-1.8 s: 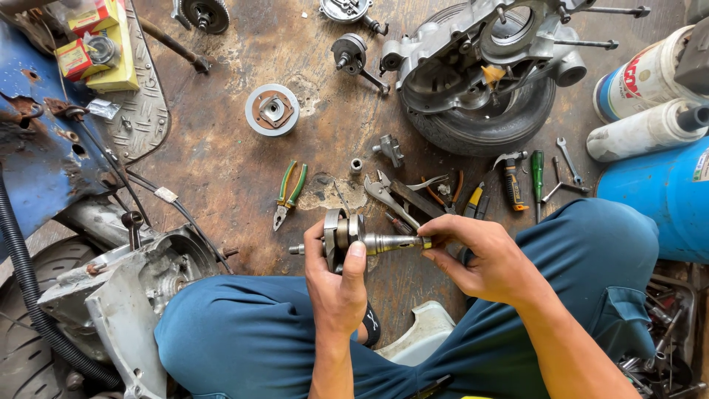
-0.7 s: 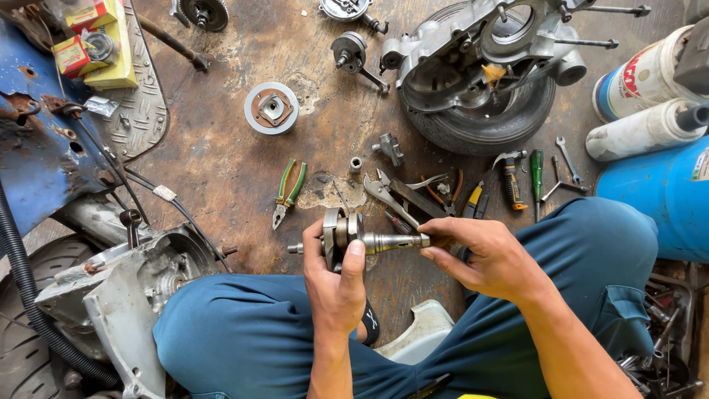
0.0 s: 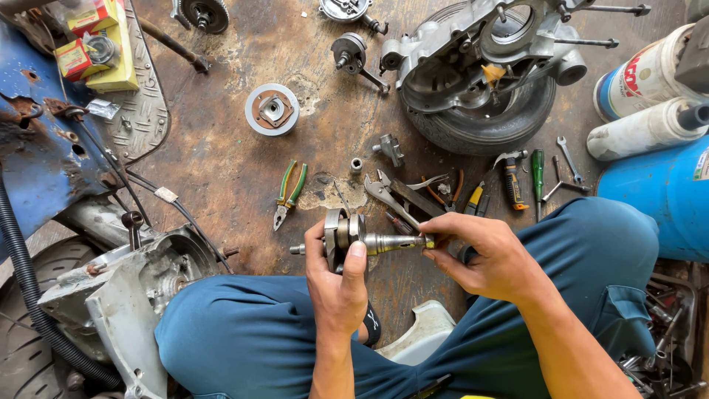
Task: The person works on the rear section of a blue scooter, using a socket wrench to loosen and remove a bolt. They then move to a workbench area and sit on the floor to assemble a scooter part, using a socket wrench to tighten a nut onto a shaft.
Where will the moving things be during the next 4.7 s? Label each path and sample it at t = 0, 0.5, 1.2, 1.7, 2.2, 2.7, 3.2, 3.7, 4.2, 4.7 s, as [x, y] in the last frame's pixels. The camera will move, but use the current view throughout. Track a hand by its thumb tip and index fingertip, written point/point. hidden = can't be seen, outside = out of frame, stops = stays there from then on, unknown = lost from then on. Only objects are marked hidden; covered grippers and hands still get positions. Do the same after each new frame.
steel crankshaft: [352, 238] [353, 238] [352, 237] [353, 237] [358, 236] [374, 241] [383, 259] [380, 260] [381, 261] [365, 243]
small hex nut: [428, 242] [427, 243] [425, 240] [425, 238] [417, 214] [439, 211] [451, 225] [450, 227] [448, 229] [446, 233]
left hand: [358, 249]/[343, 222] [359, 247]/[346, 226] [359, 247]/[343, 224] [355, 245]/[345, 224] [351, 235]/[346, 228] [404, 269]/[361, 228] [411, 293]/[370, 251] [410, 293]/[366, 250] [409, 299]/[370, 252] [375, 265]/[344, 221]
right hand: [433, 258]/[424, 227] [431, 256]/[427, 239] [425, 258]/[425, 232] [429, 262]/[421, 220] [426, 212]/[411, 213] [442, 221]/[430, 205] [450, 238]/[444, 219] [452, 244]/[448, 223] [454, 243]/[447, 223] [445, 257]/[443, 207]

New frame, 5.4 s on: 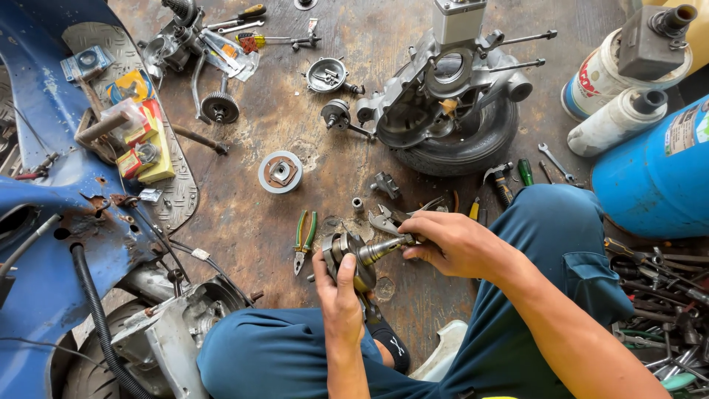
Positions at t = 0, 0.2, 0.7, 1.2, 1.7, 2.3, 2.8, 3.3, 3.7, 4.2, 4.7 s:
steel crankshaft: [353, 259] [356, 263] [376, 272] [386, 266] [386, 266] [367, 250] [384, 249] [392, 248] [390, 252] [389, 252] [397, 252]
small hex nut: [409, 238] [407, 244] [396, 254] [387, 218] [395, 219] [384, 208] [404, 215] [430, 223] [443, 234] hidden hidden
dark metal socket wrench: hidden hidden [484, 223] [484, 223] [484, 223] [484, 223] [485, 212] [486, 202] [472, 217] [460, 236] [465, 240]
left hand: [347, 261]/[342, 248] [341, 259]/[346, 253] [346, 257]/[383, 253] [357, 264]/[399, 256] [357, 262]/[387, 254] [342, 246]/[365, 240] [363, 244]/[384, 242] [380, 242]/[383, 246] [390, 248]/[377, 242] [398, 250]/[379, 238] [409, 255]/[386, 238]
right hand: [409, 256]/[403, 230] [400, 256]/[406, 236] [404, 271]/[393, 246] [398, 235]/[390, 233] [414, 200]/[406, 205] [429, 239]/[430, 235] [471, 225]/[473, 223] [482, 213]/[493, 209] [480, 235]/[470, 209] [470, 246]/[460, 223] [460, 248]/[469, 233]

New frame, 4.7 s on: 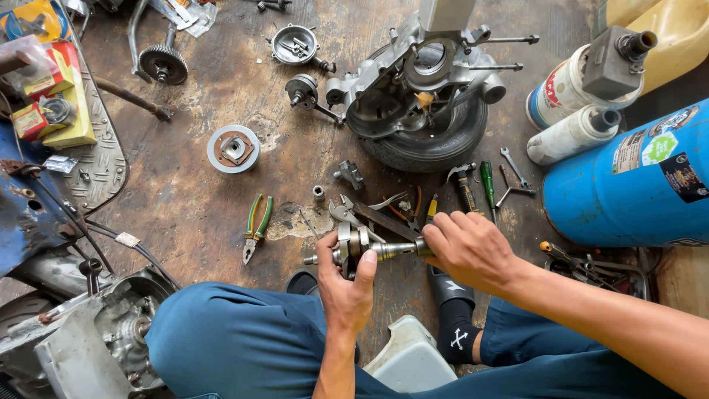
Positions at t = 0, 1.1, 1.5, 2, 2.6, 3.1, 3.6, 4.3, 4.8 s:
steel crankshaft: [359, 252] [379, 261] [381, 265] [371, 261] [376, 253] [366, 257] [384, 271] [376, 260] [365, 266]
small hex nut: hidden hidden [451, 256] [446, 256] hidden hidden hidden [439, 264] [390, 278]
dark metal socket wrench: [432, 246] [451, 258] [468, 252] [473, 255] [454, 246] [438, 249] [444, 272] [483, 249] [467, 281]
left hand: [372, 256]/[349, 235] [403, 285]/[371, 246] [407, 292]/[373, 253] [394, 290]/[360, 252] [399, 270]/[364, 240] [379, 267]/[354, 243] [400, 294]/[377, 256] [361, 261]/[364, 241] [321, 253]/[360, 241]
right hand: [424, 250]/[435, 236] [447, 278]/[461, 274] [476, 272]/[474, 253] [474, 277]/[472, 248] [430, 245]/[446, 237] [421, 239]/[436, 241] [435, 291]/[446, 286] [476, 270]/[479, 262] [452, 304]/[459, 281]

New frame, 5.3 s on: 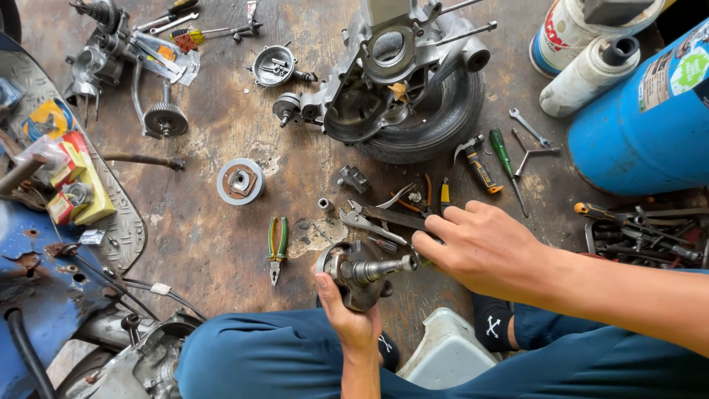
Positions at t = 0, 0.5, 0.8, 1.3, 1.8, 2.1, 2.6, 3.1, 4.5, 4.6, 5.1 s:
steel crankshaft: [354, 275] [351, 274] [353, 278] [395, 313] [376, 284] [368, 282] [368, 287] [412, 332] [407, 329] [412, 323] [365, 278]
dark metal socket wrench: [430, 257] [424, 251] [430, 254] [459, 317] [441, 273] [440, 265] [433, 264] [466, 324] [453, 313] [450, 309] [421, 252]
left hand: [318, 276]/[339, 253] [342, 274]/[339, 261] [355, 283]/[341, 259] [413, 347]/[396, 298] [385, 298]/[365, 268] [373, 298]/[357, 265] [377, 299]/[358, 269] [437, 372]/[409, 318] [439, 369]/[409, 319] [443, 356]/[413, 309] [370, 286]/[351, 257]
right hand: [435, 251]/[433, 239] [425, 244]/[429, 240] [423, 250]/[436, 244] [469, 346]/[486, 341] [439, 288]/[434, 267] [437, 282]/[438, 254] [422, 256]/[436, 255] [476, 361]/[494, 349] [460, 346]/[477, 339] [455, 332]/[471, 325] [424, 252]/[423, 244]

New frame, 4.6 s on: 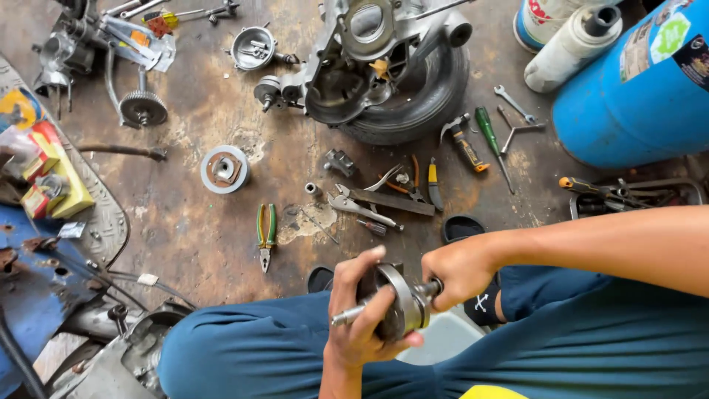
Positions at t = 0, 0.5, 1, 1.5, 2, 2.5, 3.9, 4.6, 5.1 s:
steel crankshaft: [397, 301] [350, 260] [372, 286] [354, 252] [353, 267] [365, 267] [354, 265] [382, 274] [379, 272]
dark metal socket wrench: [436, 288] [408, 233] [428, 265] [403, 226] [402, 254] [423, 264] [419, 257] [411, 269] [412, 268]
left hand: [428, 332]/[398, 288] [355, 267]/[335, 240] [396, 312]/[370, 274] [349, 251]/[334, 230] [380, 282]/[348, 247] [385, 287]/[360, 248] [307, 260]/[348, 237] [339, 254]/[376, 249] [343, 252]/[377, 250]
right hand: [442, 309]/[457, 302] [410, 233]/[409, 225] [434, 291]/[444, 287] [386, 218]/[409, 214] [406, 265]/[413, 259] [421, 288]/[435, 279] [405, 283]/[390, 264] [395, 290]/[388, 268] [402, 290]/[387, 265]

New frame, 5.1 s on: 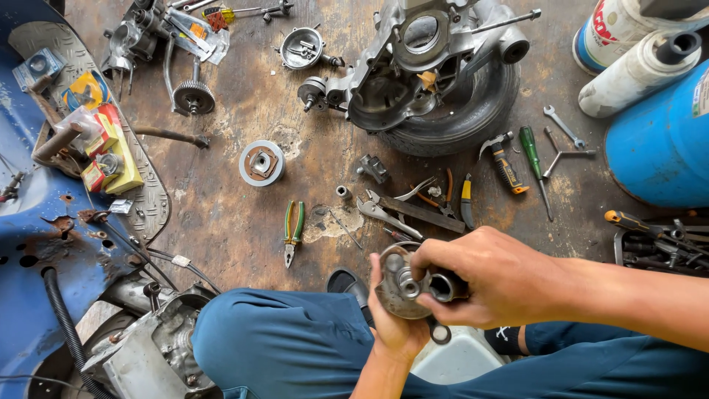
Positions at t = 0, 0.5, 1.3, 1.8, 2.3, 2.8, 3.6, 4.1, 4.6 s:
steel crankshaft: [405, 284] [353, 278] [356, 278] [397, 297] [374, 261] [366, 285] [370, 268] [385, 284] [365, 271]
small hex nut: [410, 288] [431, 253] [430, 259] hidden hidden hidden hidden hidden hidden
dark metal socket wrench: [445, 286] [461, 250] [459, 258] [468, 289] [436, 242] [450, 277] [434, 252] [449, 271] [442, 257]
left hand: [371, 258]/[406, 261] [339, 290]/[336, 254] [352, 297]/[343, 259] [408, 336]/[390, 284] [378, 270]/[366, 242] [359, 301]/[356, 262] [368, 276]/[360, 250] [397, 303]/[377, 268] [356, 276]/[356, 247]
right hand: [432, 307]/[420, 280] [457, 268]/[434, 244] [455, 280]/[473, 272] [474, 323]/[495, 310] [434, 243]/[438, 234] [454, 300]/[461, 281] [422, 252]/[439, 241] [449, 291]/[453, 292] [446, 283]/[432, 252]

